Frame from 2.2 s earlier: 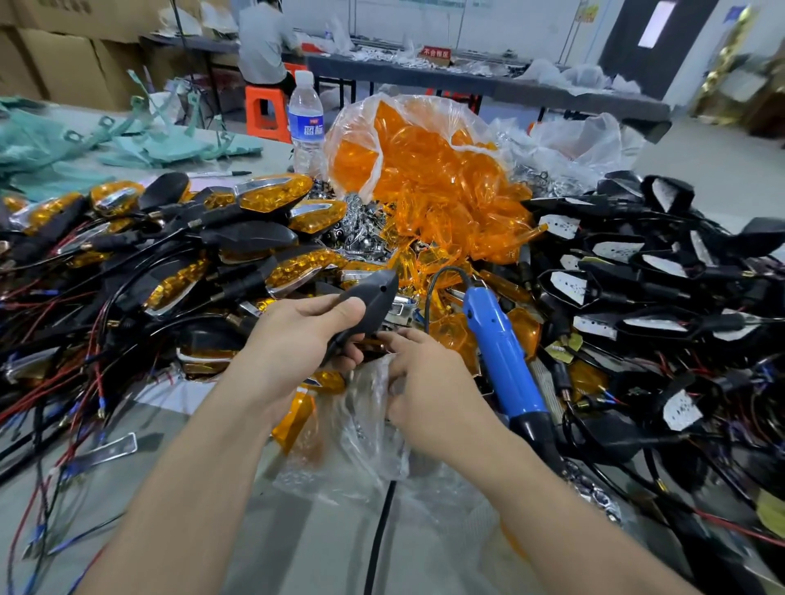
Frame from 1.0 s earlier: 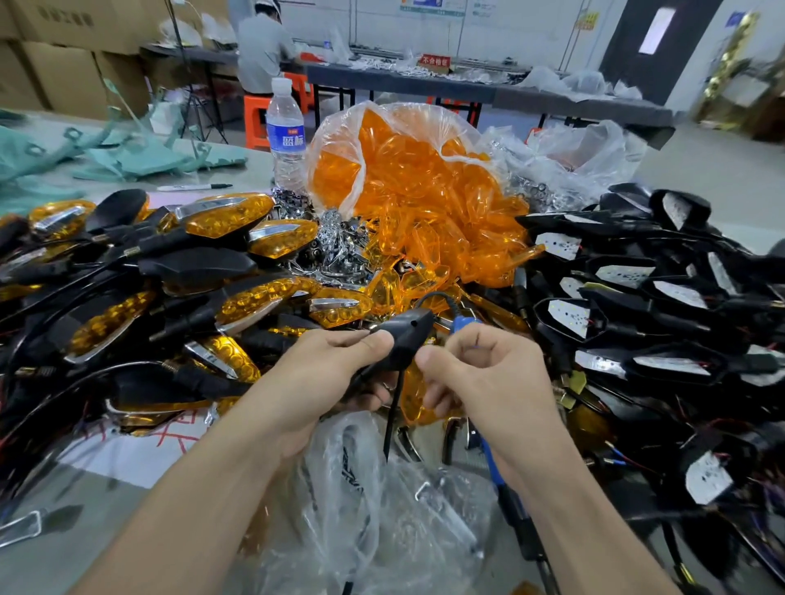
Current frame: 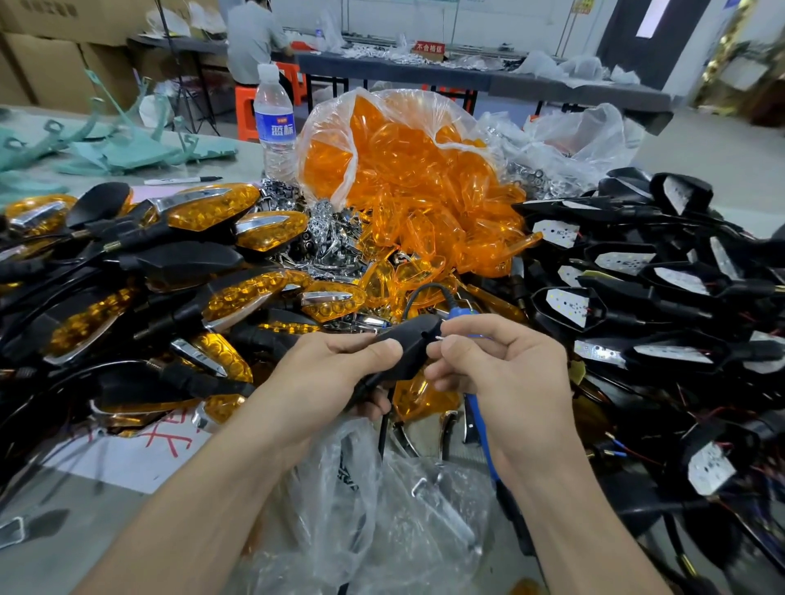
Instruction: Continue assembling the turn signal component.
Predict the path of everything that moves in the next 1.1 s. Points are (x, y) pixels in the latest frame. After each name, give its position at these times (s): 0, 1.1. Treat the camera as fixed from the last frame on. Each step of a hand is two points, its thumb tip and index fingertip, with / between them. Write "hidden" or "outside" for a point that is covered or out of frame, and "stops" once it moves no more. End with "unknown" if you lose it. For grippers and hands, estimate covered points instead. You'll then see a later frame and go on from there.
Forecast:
assembled black turn signal with amber lens: (405, 346) (390, 326)
blue electric screwdriver: (483, 436) (485, 383)
left hand: (396, 346)/(409, 353) (371, 320)/(396, 352)
right hand: (444, 348)/(439, 334) (453, 404)/(511, 393)

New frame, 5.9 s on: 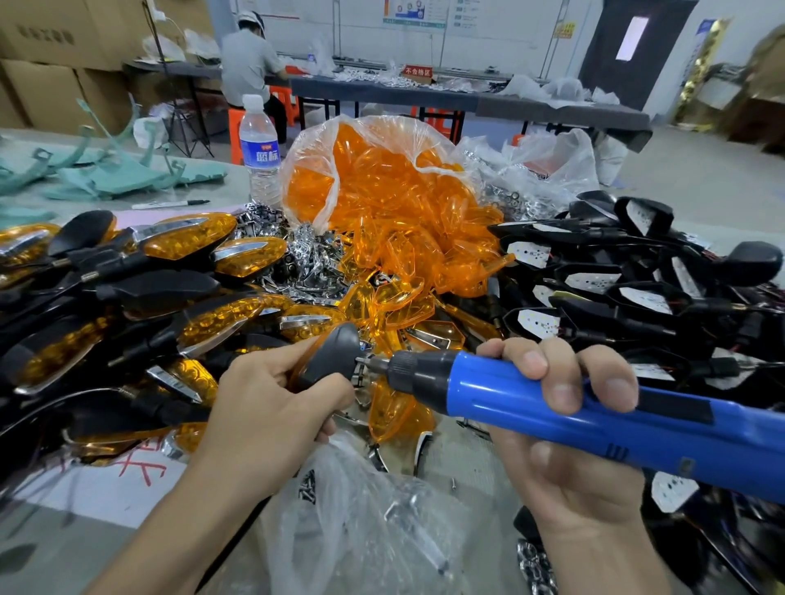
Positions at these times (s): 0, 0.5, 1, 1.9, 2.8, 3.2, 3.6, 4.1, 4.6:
assembled black turn signal with amber lens: (329, 358) (326, 354) (164, 252) (123, 222) (116, 229) stops
blue electric screwdriver: hidden hidden (527, 361) (493, 372) (456, 376) stops
amber lens cover: hidden hidden hidden hidden hidden hidden (367, 295) (344, 329) (307, 343)
left hand: (344, 392)/(346, 385) (338, 383)/(341, 373) (193, 280)/(181, 206) (116, 204)/(105, 162) (342, 353)/(354, 348) (363, 359)/(379, 310) (353, 307)/(363, 269) (345, 317)/(344, 309) (292, 328)/(305, 313)

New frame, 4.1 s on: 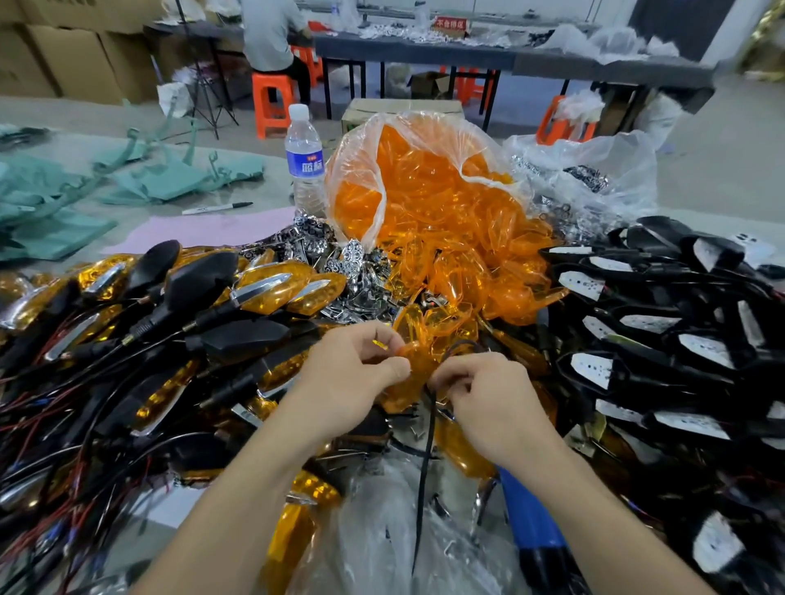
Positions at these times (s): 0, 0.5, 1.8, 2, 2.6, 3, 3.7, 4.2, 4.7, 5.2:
amber lens cover: (406, 374) (371, 388) (476, 477) (475, 469) (476, 477) (485, 506) (491, 518) (492, 521) (501, 528) (510, 527)
chrome trim strip: hidden (414, 400) (490, 480) (478, 467) (492, 479) (501, 504) (505, 513) (495, 500) (495, 515) (525, 531)
left hand: (406, 361)/(407, 357) (357, 370)/(368, 355) (479, 475)/(471, 429) (479, 468)/(472, 422) (477, 478)/(475, 451) (471, 490)/(481, 463) (473, 511)/(487, 470) (484, 510)/(517, 505) (487, 506)/(485, 483) (518, 507)/(518, 469)
right hand: (459, 383)/(424, 390) (427, 407)/(423, 415) (500, 466)/(478, 421) (493, 472)/(474, 454) (478, 505)/(489, 489) (487, 514)/(494, 498) (499, 531)/(501, 511) (495, 513)/(493, 490) (496, 543)/(486, 523) (506, 554)/(508, 546)

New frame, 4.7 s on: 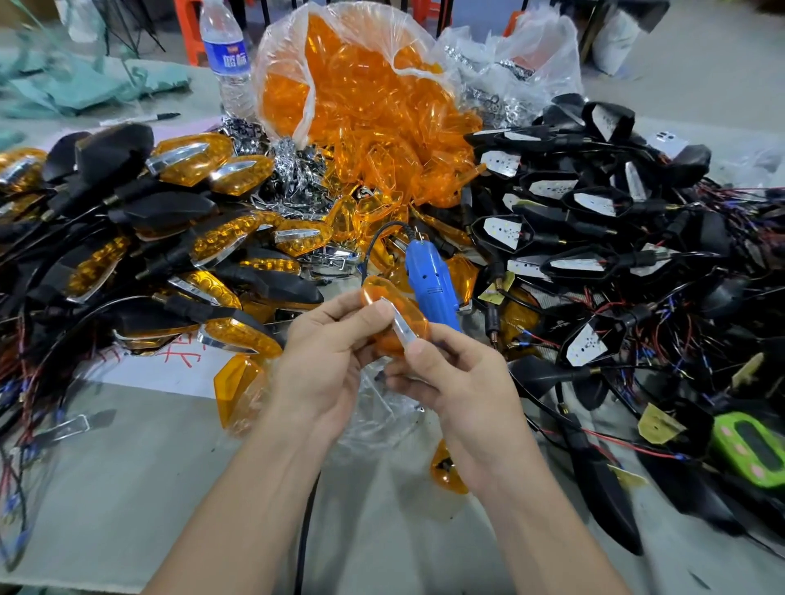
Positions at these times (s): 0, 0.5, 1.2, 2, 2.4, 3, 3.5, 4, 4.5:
amber lens cover: (395, 315) (405, 323) (385, 336) (383, 358) stops
chrome trim strip: (400, 324) (427, 339) (411, 336) hidden hidden hidden hidden hidden hidden
black housing with white LED board and cable: hidden hidden (481, 295) (404, 303) (404, 311) (407, 306) (408, 304) (399, 314) (390, 316)
left hand: (389, 311)/(393, 302) (423, 323)/(418, 285) (374, 335)/(389, 284) (385, 313)/(403, 273) (397, 319)/(411, 267) (383, 313)/(404, 279) (389, 319)/(413, 276) (400, 308)/(420, 270) (389, 298)/(395, 271)
right hand: (402, 345)/(395, 335) (415, 362)/(416, 354) (480, 303)/(519, 325) (413, 289)/(424, 307) (419, 280)/(430, 280) (406, 279)/(421, 296) (415, 273)/(415, 270) (410, 291)/(401, 300) (390, 295)/(387, 299)

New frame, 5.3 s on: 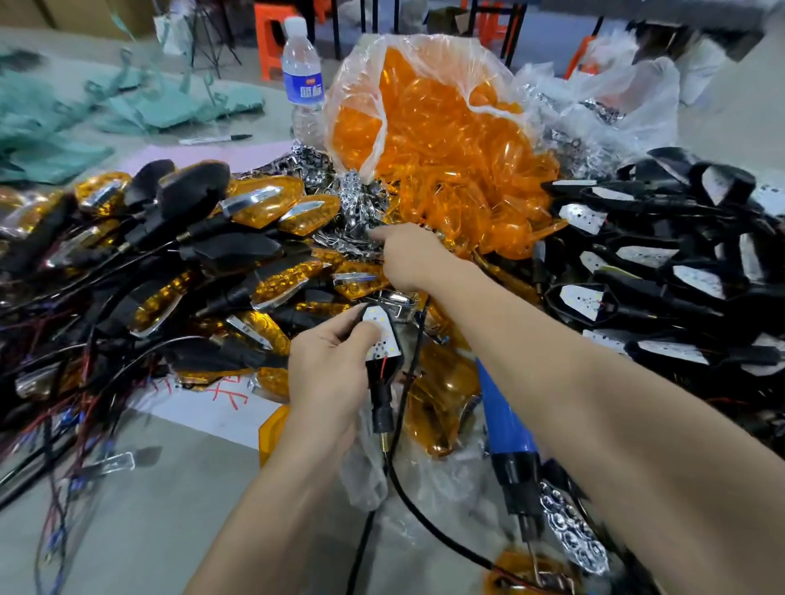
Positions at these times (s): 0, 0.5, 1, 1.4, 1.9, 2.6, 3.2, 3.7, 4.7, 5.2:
black housing with white LED board and cable: (380, 336) (377, 329) (379, 307) (381, 312) (382, 309) (427, 323) (433, 333) (440, 361) (451, 373) (438, 368)
chrome multi-hole reflector: hidden hidden hidden hidden (374, 215) (471, 319) (475, 336) (444, 349) (452, 365) (439, 358)
left hand: (372, 326)/(375, 303) (374, 315)/(367, 297) (374, 295)/(370, 278) (375, 300)/(368, 283) (379, 295)/(371, 278) (422, 308)/(416, 286) (432, 319)/(428, 291) (444, 331)/(461, 328) (450, 350)/(453, 323) (434, 360)/(447, 314)
right hand: (400, 256)/(375, 231) (391, 249)/(388, 253) (360, 236)/(334, 188) (390, 216)/(393, 220) (400, 228)/(380, 223) (470, 330)/(466, 309) (483, 351)/(490, 324) (451, 356)/(465, 344) (455, 365)/(465, 355) (447, 366)/(454, 348)

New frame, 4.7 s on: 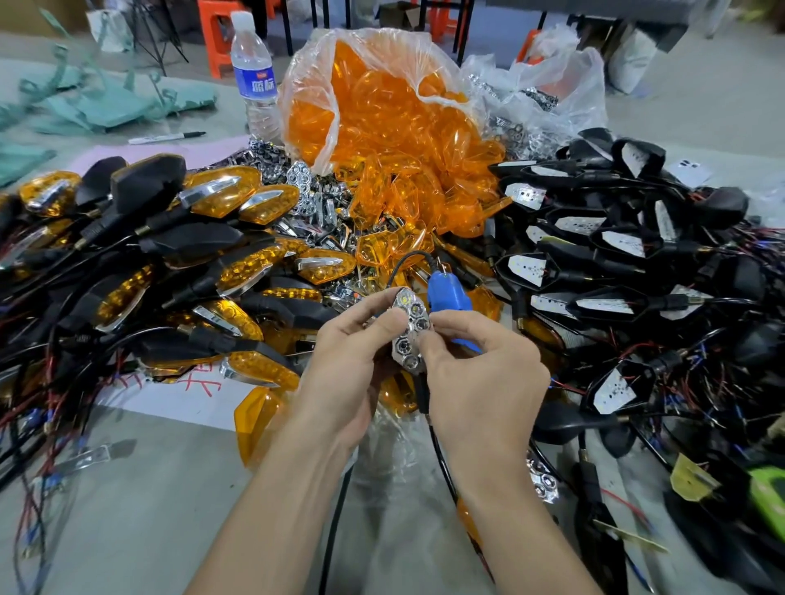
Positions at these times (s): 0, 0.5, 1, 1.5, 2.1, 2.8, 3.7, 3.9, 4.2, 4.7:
black housing with white LED board and cable: (410, 336) (398, 333) (407, 337) (389, 340) (395, 335) (373, 322) (378, 315) (362, 311) (362, 309) (360, 304)
chrome multi-hole reflector: (410, 329) (398, 325) (407, 329) (388, 333) (394, 326) (371, 314) (376, 308) (359, 305) (359, 302) (357, 297)
left hand: (406, 315)/(409, 292) (394, 328)/(403, 284) (404, 324)/(417, 293) (389, 315)/(409, 299) (328, 273)/(409, 293) (368, 304)/(381, 288) (386, 321)/(379, 240) (370, 318)/(359, 237) (372, 312)/(360, 231) (368, 304)/(361, 249)
right hand: (412, 329)/(420, 317) (406, 331)/(410, 312) (411, 342)/(406, 314) (395, 343)/(394, 293) (403, 339)/(402, 297) (386, 387)/(398, 364) (398, 394)/(393, 359) (405, 406)/(394, 388) (406, 401)/(404, 414) (404, 400)/(411, 367)

